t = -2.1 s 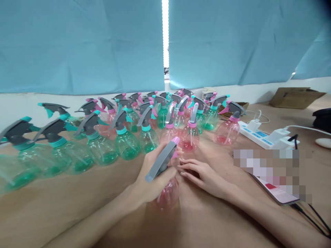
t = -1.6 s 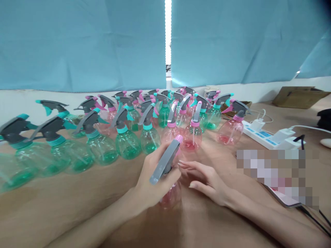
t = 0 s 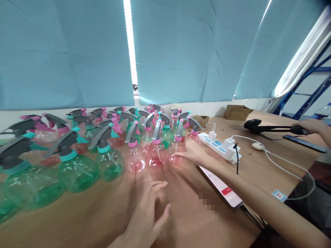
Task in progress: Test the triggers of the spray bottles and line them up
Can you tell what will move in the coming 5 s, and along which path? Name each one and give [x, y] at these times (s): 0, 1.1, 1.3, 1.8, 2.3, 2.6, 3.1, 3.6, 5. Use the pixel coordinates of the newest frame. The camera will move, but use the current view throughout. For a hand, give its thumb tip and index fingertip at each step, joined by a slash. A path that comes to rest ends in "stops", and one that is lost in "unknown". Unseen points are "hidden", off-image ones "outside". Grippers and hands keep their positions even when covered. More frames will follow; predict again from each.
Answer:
pink spray bottle with grey trigger head: [193, 135] [193, 139] [200, 138] [157, 213] [108, 233] [86, 242] [91, 236] stops
left hand: [164, 204]/[167, 185] [164, 193]/[162, 183] [163, 193]/[162, 184] [167, 199]/[157, 162] [116, 208]/[124, 192] [98, 213]/[110, 203] [101, 209]/[95, 212] [104, 207]/[97, 212] [104, 207]/[101, 209]
right hand: [173, 154]/[176, 140] [190, 133]/[191, 133] [195, 131]/[199, 131] [153, 203]/[157, 193] outside/[114, 201] [132, 236]/[131, 204] [141, 216]/[136, 195] [142, 215]/[138, 195] unknown

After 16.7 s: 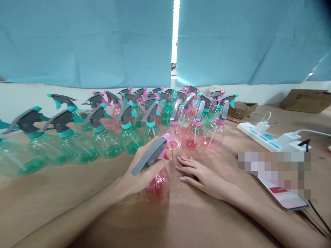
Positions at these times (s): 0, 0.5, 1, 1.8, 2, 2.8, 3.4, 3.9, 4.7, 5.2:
pink spray bottle with grey trigger head: [156, 175] [156, 175] [157, 176] [175, 178] [190, 176] [217, 142] [228, 128] [227, 133] stops
left hand: [166, 162]/[166, 160] [160, 162]/[169, 143] [163, 160]/[166, 145] [189, 163]/[195, 145] [216, 161]/[217, 143] [206, 180]/[208, 165] [205, 179]/[206, 165] [202, 179]/[206, 165] [75, 215]/[87, 196] outside
right hand: [183, 181]/[174, 168] [182, 181]/[175, 168] [182, 183]/[176, 165] [176, 220]/[176, 164] [192, 208]/[193, 164] unknown

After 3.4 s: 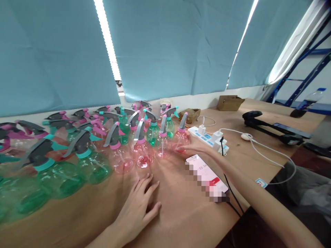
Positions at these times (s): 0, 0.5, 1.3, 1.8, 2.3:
left hand: [157, 203]/[159, 186] [154, 204]/[158, 185] outside unknown
right hand: [177, 147]/[177, 132] [167, 189]/[160, 178] outside outside outside

